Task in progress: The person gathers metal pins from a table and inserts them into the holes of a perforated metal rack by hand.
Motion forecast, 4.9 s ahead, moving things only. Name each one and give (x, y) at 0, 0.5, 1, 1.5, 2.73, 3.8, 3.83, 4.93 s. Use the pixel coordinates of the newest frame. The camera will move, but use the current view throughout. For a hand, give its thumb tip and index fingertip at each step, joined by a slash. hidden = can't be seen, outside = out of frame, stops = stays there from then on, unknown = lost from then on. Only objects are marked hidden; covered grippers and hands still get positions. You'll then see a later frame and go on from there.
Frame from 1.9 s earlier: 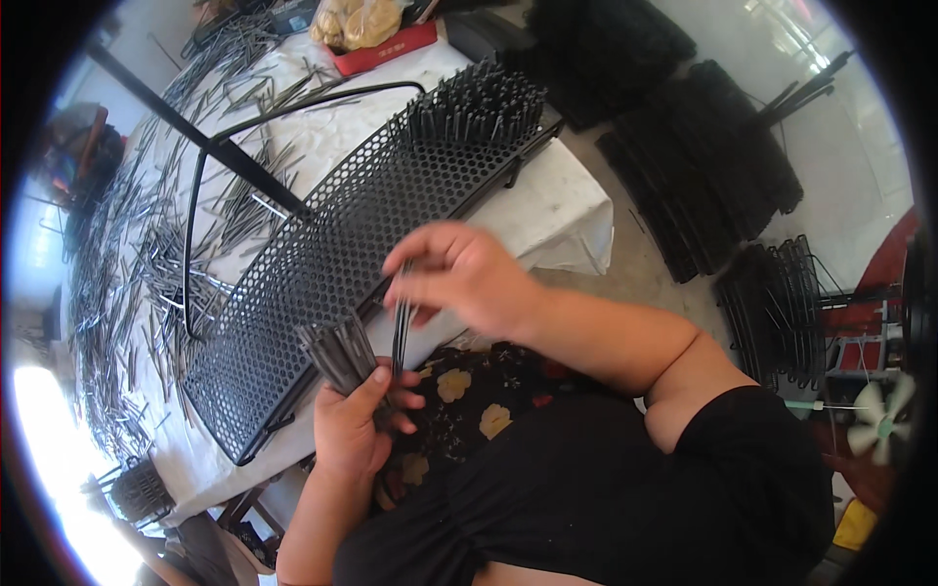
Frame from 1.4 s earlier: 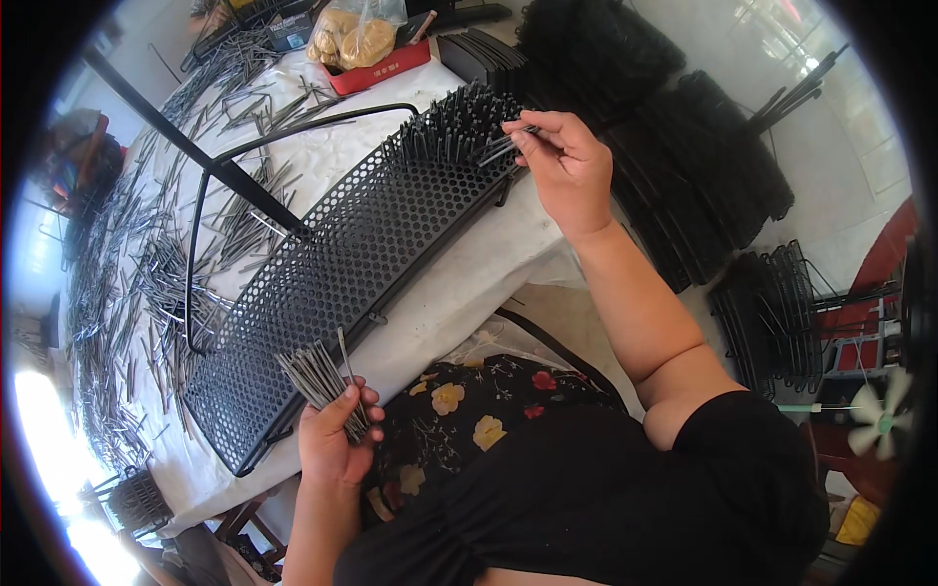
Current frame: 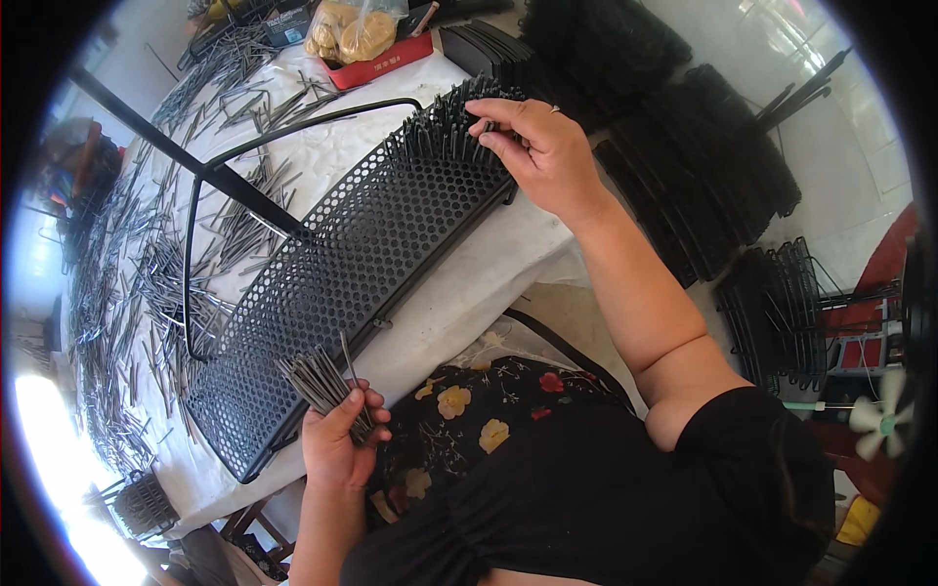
bundle of metal pins: (327, 390) (327, 391) (346, 393) (332, 396) (318, 404) (315, 399) (315, 399) (338, 396)
small bunch of metal pins: hidden hidden hidden hidden (352, 375) (380, 153) (380, 152) hidden
left hand: (355, 390)/(359, 385) (354, 391)/(358, 387) (376, 394)/(382, 388) (351, 399)/(362, 385) (354, 406)/(356, 390) (347, 402)/(352, 395) (346, 402)/(352, 395) (372, 403)/(379, 386)
right hand: (485, 137)/(474, 112) (491, 133)/(484, 118) (447, 200)/(443, 180) (519, 117)/(515, 93) (341, 322)/(335, 311) (370, 125)/(370, 115) (369, 125)/(368, 114) (356, 394)/(344, 376)

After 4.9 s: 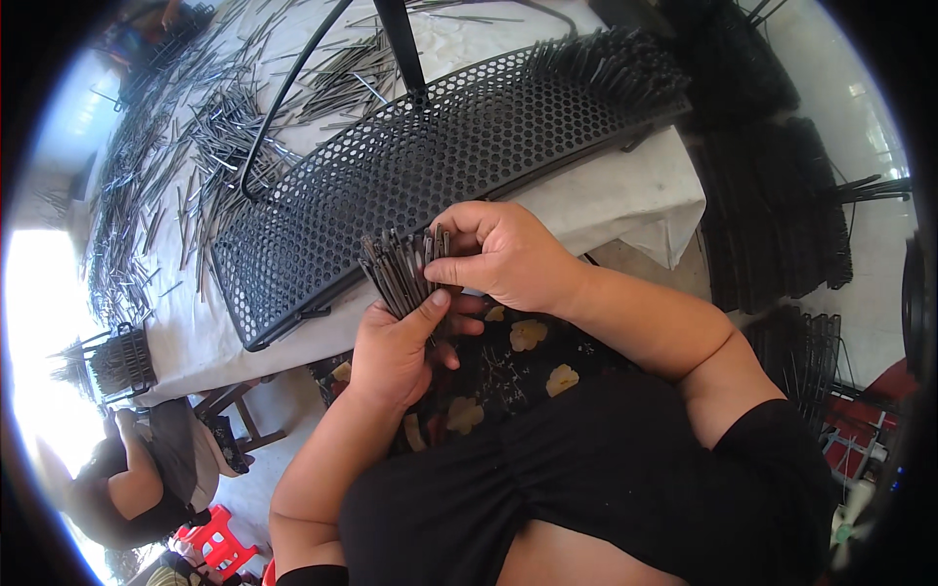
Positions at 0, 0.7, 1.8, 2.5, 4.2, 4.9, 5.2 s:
bundle of metal pins: (405, 275) (369, 279) (369, 273) (422, 269) hidden (390, 276) (392, 279)
small bunch of metal pins: (438, 256) (500, 145) (555, 59) hidden hidden hidden hidden
small bunch of metal pins: hidden hidden hidden (461, 242) (633, 88) (618, 88) (608, 82)
left hand: (442, 293)/(453, 278) (410, 292)/(420, 286) (404, 287)/(414, 283) (456, 288)/(470, 279) unknown
right hand: (432, 275)/(421, 254) (528, 125)/(519, 107) (563, 51)/(561, 37) (453, 251)/(437, 220) (654, 82)/(652, 70) (643, 92)/(641, 80) (634, 81)/(627, 66)

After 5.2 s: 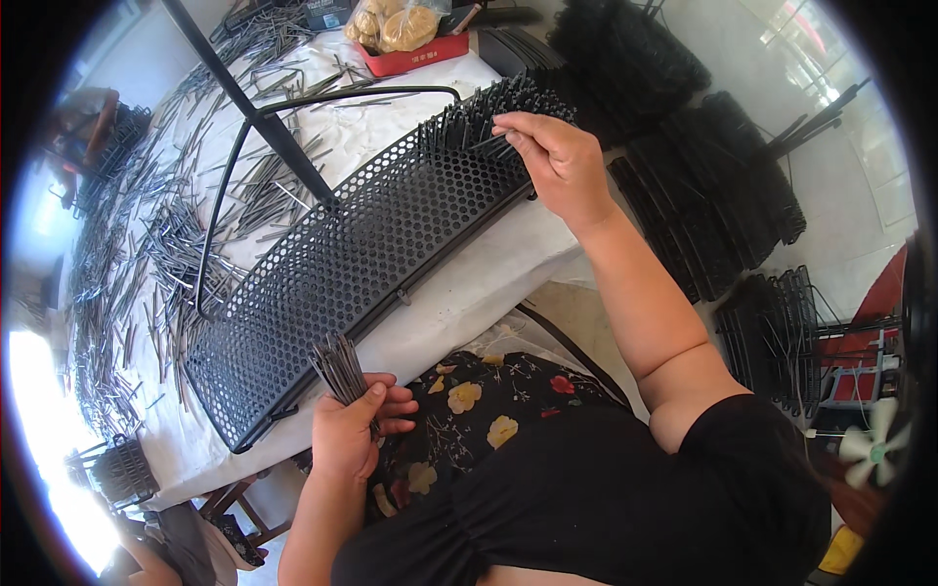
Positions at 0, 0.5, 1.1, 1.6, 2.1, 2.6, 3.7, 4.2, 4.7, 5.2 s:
bundle of metal pins: (342, 372) (341, 370) (341, 370) (344, 372) (363, 372) (357, 379) (322, 365) (348, 361) (315, 365) (314, 364)
small bunch of metal pins: (488, 144) (466, 124) hidden hidden hidden hidden hidden hidden hidden hidden
small bunch of metal pins: hidden hidden hidden hidden hidden hidden hidden (363, 332) (444, 122) (424, 128)
left hand: (379, 384)/(388, 379) (380, 384)/(388, 378) (379, 384)/(387, 380) (380, 380)/(390, 374) (394, 377)/(404, 373) (385, 382)/(392, 369) (348, 366)/(358, 358) (380, 365)/(394, 353) (341, 365)/(360, 359) (345, 371)/(357, 361)
right hand: (513, 134)/(502, 122) (485, 118)/(469, 104) (478, 123)/(457, 107) (499, 134)/(485, 117) (398, 355)/(385, 325) (400, 336)/(382, 312) (521, 132)/(517, 120) (378, 321)/(355, 282) (440, 112)/(439, 105) (426, 109)/(424, 102)

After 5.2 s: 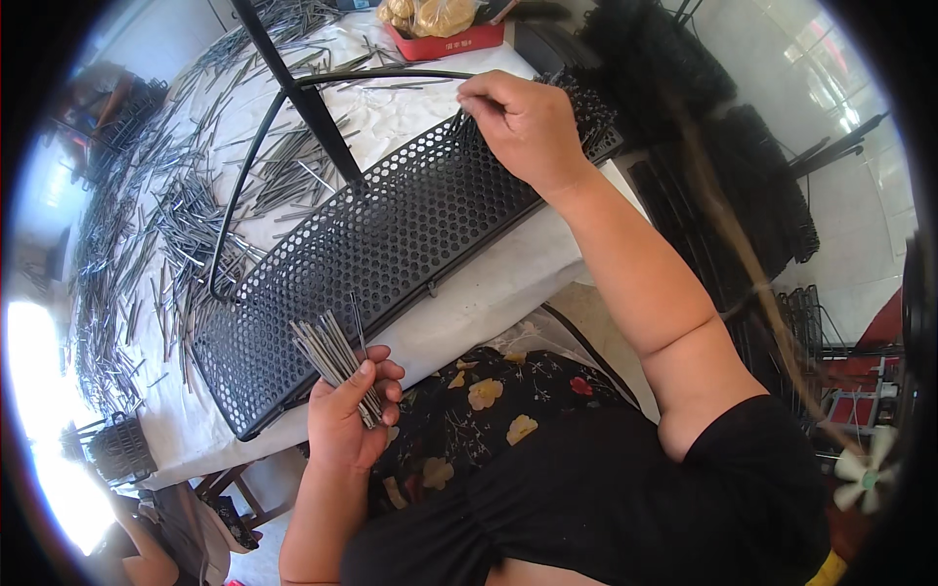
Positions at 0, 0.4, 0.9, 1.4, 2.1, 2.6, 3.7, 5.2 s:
bundle of metal pins: (333, 353) (336, 352) (361, 356) (336, 359) (340, 353) (341, 356) (336, 356) (342, 346)
small bunch of metal pins: (466, 117) (445, 130) hidden hidden hidden hidden hidden hidden
small bunch of metal pins: hidden hidden (375, 327) (516, 123) (506, 132) (492, 128) (482, 120) hidden
left hand: (366, 362)/(377, 352) (366, 360)/(380, 351) (393, 360)/(407, 348) (374, 364)/(386, 361) (381, 365)/(387, 360) (379, 366)/(385, 361) (376, 363)/(383, 357) (373, 357)/(384, 353)
right hand: (469, 97)/(468, 91) (446, 105)/(446, 98) (384, 338)/(353, 299) (522, 118)/(528, 107) (522, 127)/(524, 115) (511, 122)/(511, 113) (488, 112)/(485, 106) (563, 138)/(566, 126)

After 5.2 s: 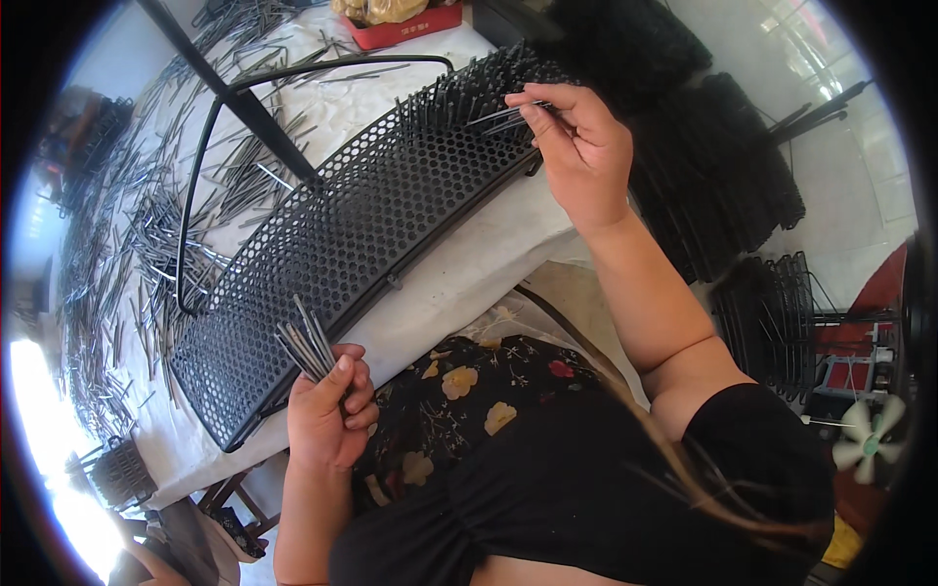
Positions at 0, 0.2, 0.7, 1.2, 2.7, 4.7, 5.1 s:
bundle of metal pins: (311, 349) (308, 349) (308, 349) (310, 351) (311, 352) (324, 362) (342, 350)
small bunch of metal pins: (507, 117) (503, 116) (501, 119) (499, 119) (465, 100) hidden hidden
right hand: (521, 111)/(522, 99) (530, 108)/(532, 92) (528, 110)/(529, 98) (519, 107)/(522, 97) (466, 93)/(456, 79) (395, 276)/(374, 258) (394, 300)/(379, 275)

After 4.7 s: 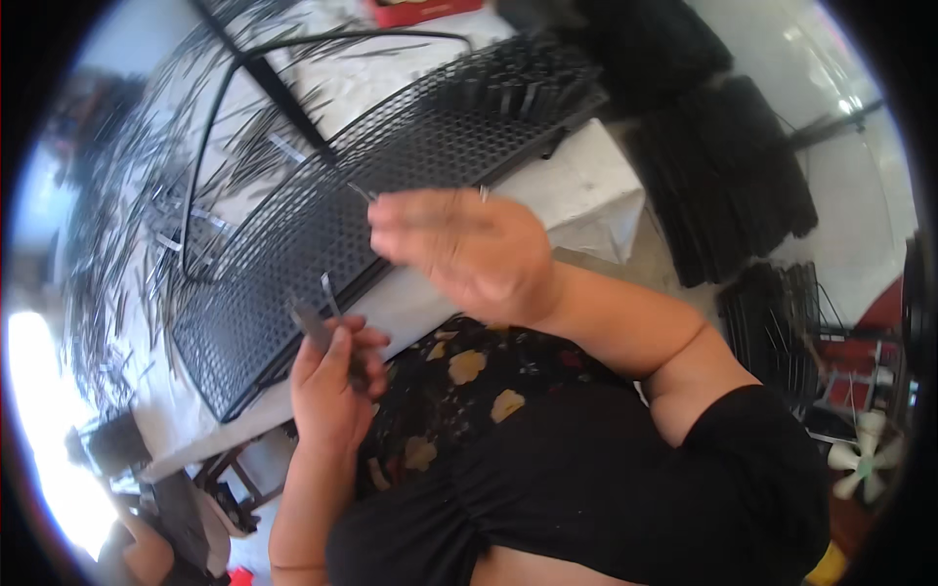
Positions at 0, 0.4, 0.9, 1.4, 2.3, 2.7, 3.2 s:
bundle of metal pins: (325, 334) (344, 323) (323, 326) (324, 324) (329, 328) (318, 323) (320, 323)
small bunch of metal pins: hidden (371, 297) (546, 111) (552, 107) (539, 104) hidden hidden
left hand: (339, 328)/(356, 319) (361, 327)/(375, 320) (343, 331)/(363, 323) (343, 331)/(365, 324) (347, 332)/(366, 326) (343, 328)/(359, 322) (339, 330)/(358, 327)
right hand: (403, 247)/(382, 227) (400, 273)/(386, 248) (563, 94)/(564, 82) (569, 111)/(565, 98) (553, 95)/(548, 81) (510, 98)/(501, 80) (402, 221)/(389, 197)

